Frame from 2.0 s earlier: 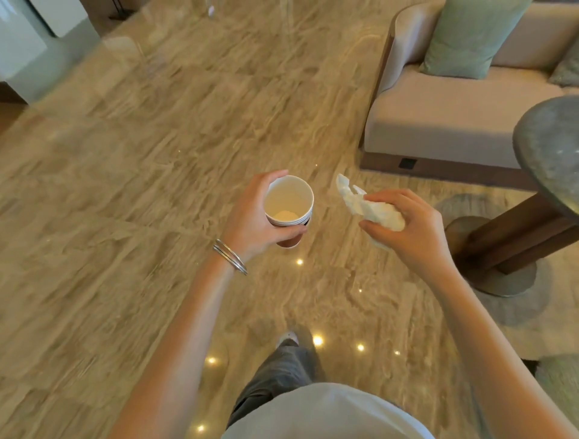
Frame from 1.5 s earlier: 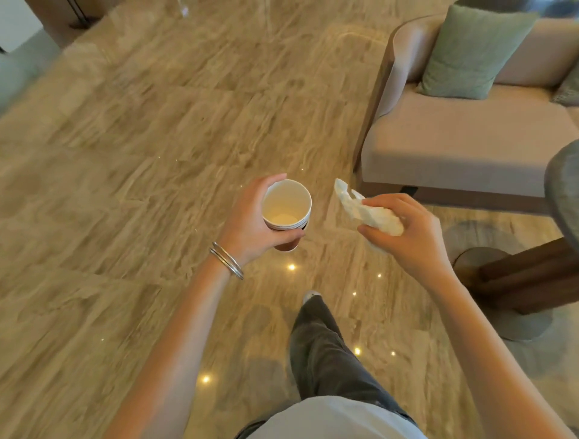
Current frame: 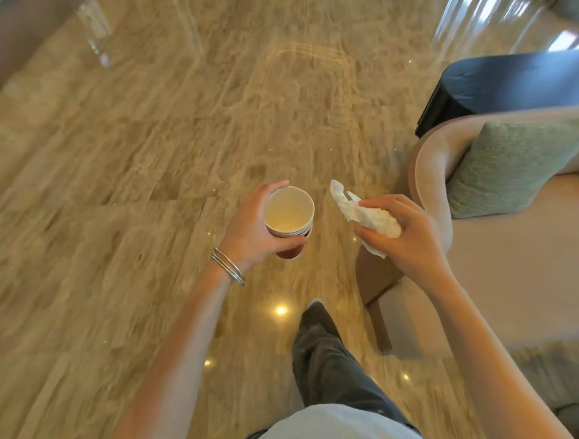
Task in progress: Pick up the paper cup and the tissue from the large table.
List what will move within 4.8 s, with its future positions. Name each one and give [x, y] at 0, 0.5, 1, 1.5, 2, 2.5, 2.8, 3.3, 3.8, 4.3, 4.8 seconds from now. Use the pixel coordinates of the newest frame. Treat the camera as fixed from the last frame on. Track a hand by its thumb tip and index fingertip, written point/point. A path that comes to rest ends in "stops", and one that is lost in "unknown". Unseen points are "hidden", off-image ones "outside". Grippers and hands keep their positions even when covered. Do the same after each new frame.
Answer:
stack of red paper cups: [289, 221] [317, 72] [315, 4] outside outside outside outside outside outside outside outside
crumpled white tissue: [366, 216] [367, 59] outside outside outside outside outside outside outside outside outside
left hand: [307, 242]/[290, 183] [329, 84]/[319, 49] [324, 12]/outside outside outside outside outside outside outside outside outside
right hand: [354, 230]/[359, 204] [358, 68]/[362, 51] [344, 4]/outside outside outside outside outside outside outside outside outside

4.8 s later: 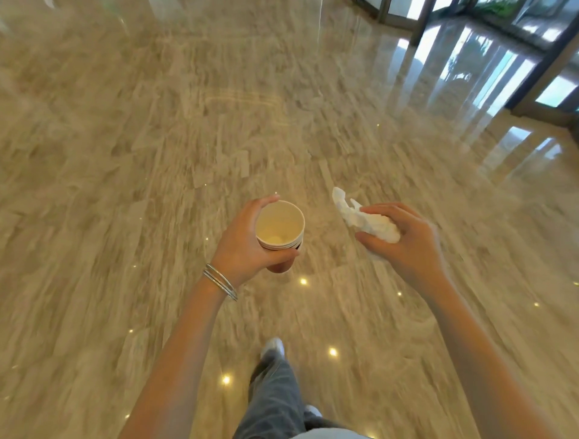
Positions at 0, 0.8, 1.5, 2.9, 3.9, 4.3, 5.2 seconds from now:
stack of red paper cups: [280, 234] [282, 53] outside outside outside outside outside
crumpled white tissue: [366, 221] [322, 46] outside outside outside outside outside
left hand: [300, 254]/[282, 196] [291, 62]/[284, 37] outside outside outside outside outside
right hand: [356, 236]/[359, 213] [316, 54]/[319, 41] outside outside outside outside outside

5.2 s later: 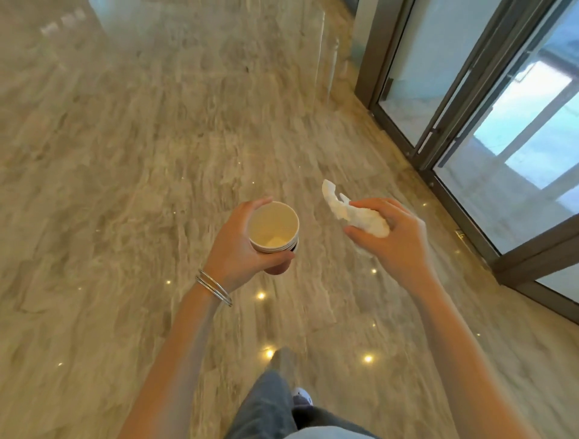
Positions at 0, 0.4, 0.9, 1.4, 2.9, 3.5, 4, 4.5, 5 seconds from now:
stack of red paper cups: [273, 236] [267, 100] [271, 20] outside outside outside outside outside outside
crumpled white tissue: [356, 215] [323, 94] [314, 16] outside outside outside outside outside outside
left hand: [297, 257]/[275, 198] [280, 109]/[270, 80] [282, 29]/[274, 4] outside outside outside outside outside outside
right hand: [341, 228]/[348, 205] [315, 101]/[319, 88] [307, 22]/[311, 11] outside outside outside outside outside outside

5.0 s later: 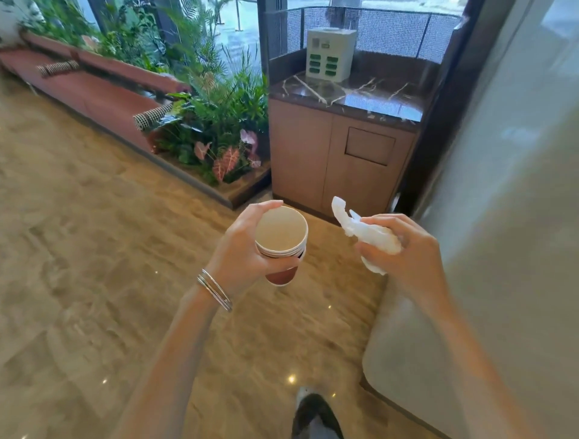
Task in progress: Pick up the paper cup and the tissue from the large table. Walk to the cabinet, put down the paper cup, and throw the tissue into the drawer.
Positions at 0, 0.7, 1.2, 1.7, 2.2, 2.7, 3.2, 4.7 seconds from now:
stack of red paper cups: [281, 243] [300, 124] [296, 82] [318, 67] [334, 63] [346, 57] [361, 64] [368, 79]
crumpled white tissue: [367, 234] [349, 110] [331, 74] [348, 60] [361, 54] [366, 48] [380, 53] [380, 93]
left hand: [302, 261]/[283, 201] [312, 120]/[304, 94] [300, 75]/[301, 57] [322, 60]/[323, 49] [339, 58]/[339, 45] [348, 53]/[351, 39] [363, 59]/[365, 47] [369, 75]/[372, 64]
right hand: [353, 245]/[361, 221] [341, 118]/[346, 104] [324, 79]/[328, 69] [342, 65]/[346, 56] [356, 58]/[359, 49] [361, 51]/[365, 45] [375, 55]/[379, 49] [378, 91]/[384, 87]

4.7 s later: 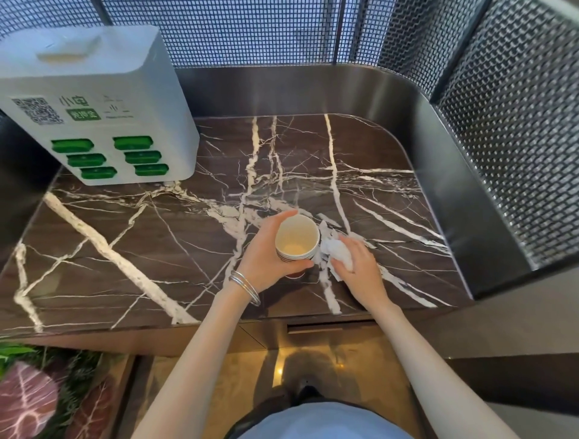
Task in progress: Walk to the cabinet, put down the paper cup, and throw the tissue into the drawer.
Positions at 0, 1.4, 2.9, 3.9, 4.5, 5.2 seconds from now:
crumpled white tissue: [337, 253] [345, 264] [345, 264] [343, 277] [359, 356] [335, 312]
brown cabinet trash flap: [333, 326] [333, 326] [333, 326] [333, 326] [333, 326] [324, 312]
left hand: [312, 264]/[295, 212] [302, 276]/[281, 205] [289, 435]/[265, 366] [306, 276]/[277, 226] [310, 359]/[304, 319] [292, 345]/[303, 314]
right hand: [333, 257]/[338, 233] [336, 264]/[358, 233] outside/[420, 380] [344, 295]/[340, 274] [359, 376]/[354, 354] [329, 317]/[337, 303]

